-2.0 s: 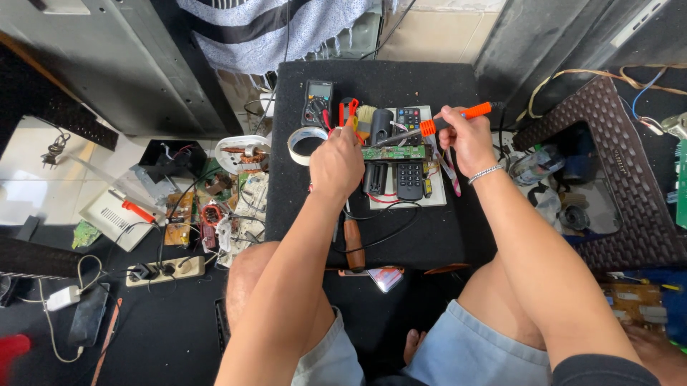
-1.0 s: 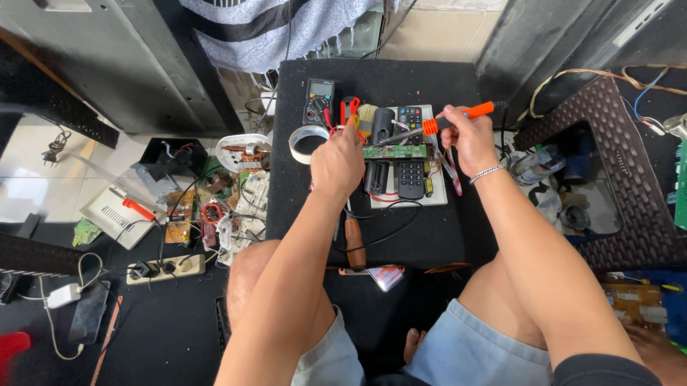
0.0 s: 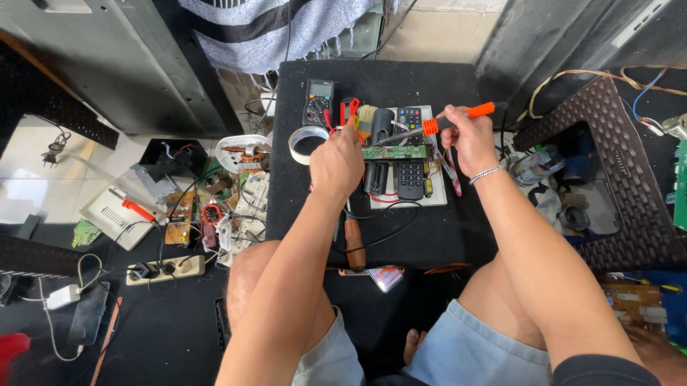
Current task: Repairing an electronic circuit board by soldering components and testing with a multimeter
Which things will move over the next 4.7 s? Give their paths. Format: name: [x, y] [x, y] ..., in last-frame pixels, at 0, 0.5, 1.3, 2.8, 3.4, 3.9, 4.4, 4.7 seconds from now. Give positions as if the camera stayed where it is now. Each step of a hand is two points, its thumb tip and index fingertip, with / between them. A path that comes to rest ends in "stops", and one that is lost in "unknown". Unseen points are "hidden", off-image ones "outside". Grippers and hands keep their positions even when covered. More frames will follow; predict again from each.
orange-handled soldering iron: [438, 125] [438, 125] [438, 125] [461, 114] [613, 129] [522, 205] [507, 199] [505, 203]
left hand: [357, 148]/[353, 148] [355, 142]/[350, 142] [358, 149]/[353, 147] [348, 127]/[344, 133] [341, 128]/[334, 132] [334, 138]/[331, 142] unknown
right hand: [444, 109]/[438, 119] [444, 110]/[438, 118] [444, 109]/[438, 118] [469, 99]/[460, 107] [641, 124]/[608, 133] [536, 207]/[522, 208] [521, 204]/[506, 205] [512, 202]/[497, 205]

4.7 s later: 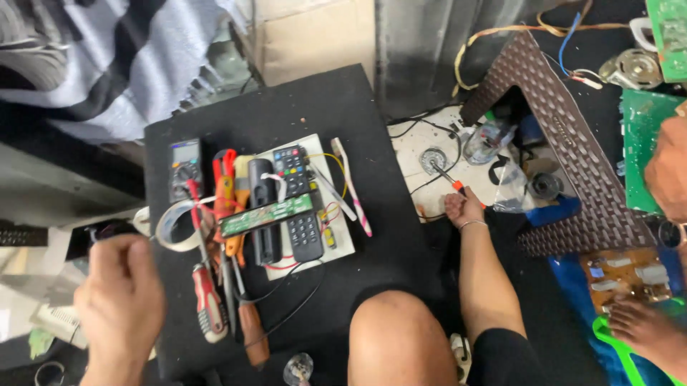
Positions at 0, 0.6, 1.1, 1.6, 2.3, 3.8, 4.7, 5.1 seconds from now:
orange-handled soldering iron: [459, 188] [439, 214] [403, 259] stops
pink and white toothbrush: [352, 189] [352, 189] [343, 186] [264, 221] [287, 225] [55, 362] stops
red utility knife: [224, 174] [224, 174] [224, 174] [224, 174] [224, 174] [216, 173] [217, 168] [222, 122]
narrow green circuit board: [266, 216] [266, 216] [266, 216] [235, 230] [105, 314] stops
thin silver solder wire: hidden hidden hidden hidden hidden [144, 189] [128, 189] [113, 196]
left hand: [137, 249]/[137, 247] [197, 232]/[196, 219] [224, 226]/[216, 200] [233, 232]/[227, 210] [208, 221]/[204, 208] [146, 216]/[154, 210] [135, 212]/[143, 205] [122, 215]/[129, 208]
right hand: [467, 183]/[452, 192] [351, 197]/[363, 198] [355, 198]/[368, 202] [317, 209]/[308, 203] [329, 196]/[330, 196] [217, 178]/[230, 169] [207, 167]/[224, 147] [201, 108]/[223, 87]

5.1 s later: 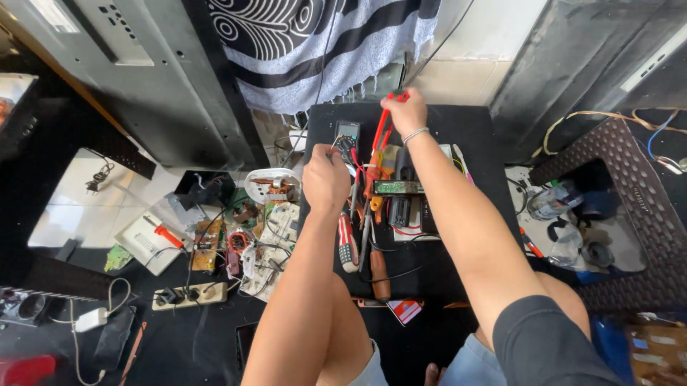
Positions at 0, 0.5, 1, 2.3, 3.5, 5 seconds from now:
red utility knife: [386, 120] [398, 127] [510, 115] [463, 164] [500, 152] [463, 152]
narrow green circuit board: [399, 188] [399, 188] [399, 188] [415, 189] stops
thin silver solder wire: [336, 142] [353, 146] hidden hidden hidden hidden
left hand: [338, 156]/[338, 154] [354, 161]/[353, 157] [386, 203]/[385, 180] [389, 205]/[383, 184] [393, 184]/[377, 165] [394, 156]/[390, 147]
right hand: [379, 105]/[396, 96] [381, 127]/[388, 119] [499, 99]/[491, 103] [428, 174]/[428, 165] [466, 146]/[467, 139] [443, 158]/[431, 160]

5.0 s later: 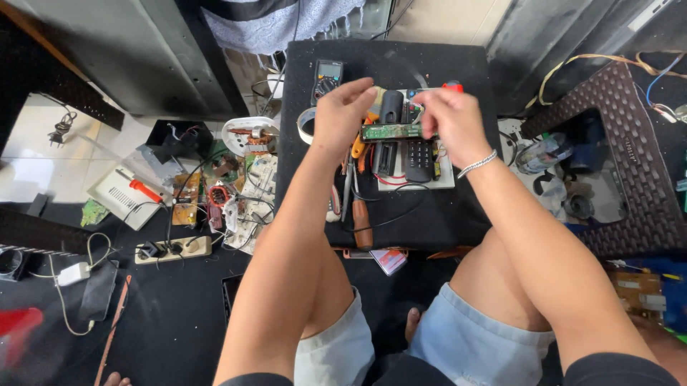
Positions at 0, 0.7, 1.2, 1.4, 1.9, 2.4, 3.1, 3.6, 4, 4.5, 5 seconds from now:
red utility knife: [451, 90] [458, 111] stops
narrow green circuit board: [394, 132] [394, 132] [394, 132] [394, 132] [394, 132] [394, 130] [418, 120] [420, 115] [418, 106] [417, 111] [422, 119]
black remote control casing: [389, 124] [389, 124] [389, 124] [389, 124] [389, 124] [389, 124] [386, 112] [386, 118] [387, 115] [388, 113] [387, 106]
left hand: [375, 94]/[372, 84] [328, 171]/[316, 168] [328, 164]/[315, 157] [331, 165]/[316, 161] [333, 168]/[318, 169] [332, 169]/[317, 155] [330, 162]/[318, 154] [326, 168]/[318, 156] [326, 165]/[318, 154] [335, 173]/[320, 157] [331, 171]/[319, 158]
right hand: [429, 98]/[416, 101] [467, 114]/[472, 108] [368, 181]/[358, 172] [353, 201]/[346, 183] [354, 194]/[350, 184] [396, 152]/[395, 120] [378, 162]/[370, 149] [384, 157]/[375, 150] [387, 153]/[379, 124] [389, 154]/[384, 137] [378, 154]/[375, 147]

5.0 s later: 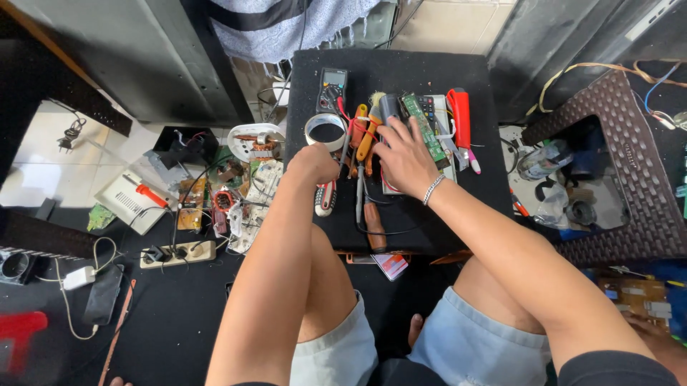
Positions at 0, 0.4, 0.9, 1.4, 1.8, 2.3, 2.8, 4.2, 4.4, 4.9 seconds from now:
black remote control casing: [390, 114] [394, 129] [392, 121] stops
right hand: [381, 161]/[378, 154] [368, 184]/[362, 186] [394, 156]/[392, 157] [387, 168]/[390, 155] [386, 162]/[386, 153] [389, 161]/[387, 150] [388, 163]/[390, 160] [387, 149]/[394, 151] [389, 153]/[395, 152] [393, 160]/[397, 157]

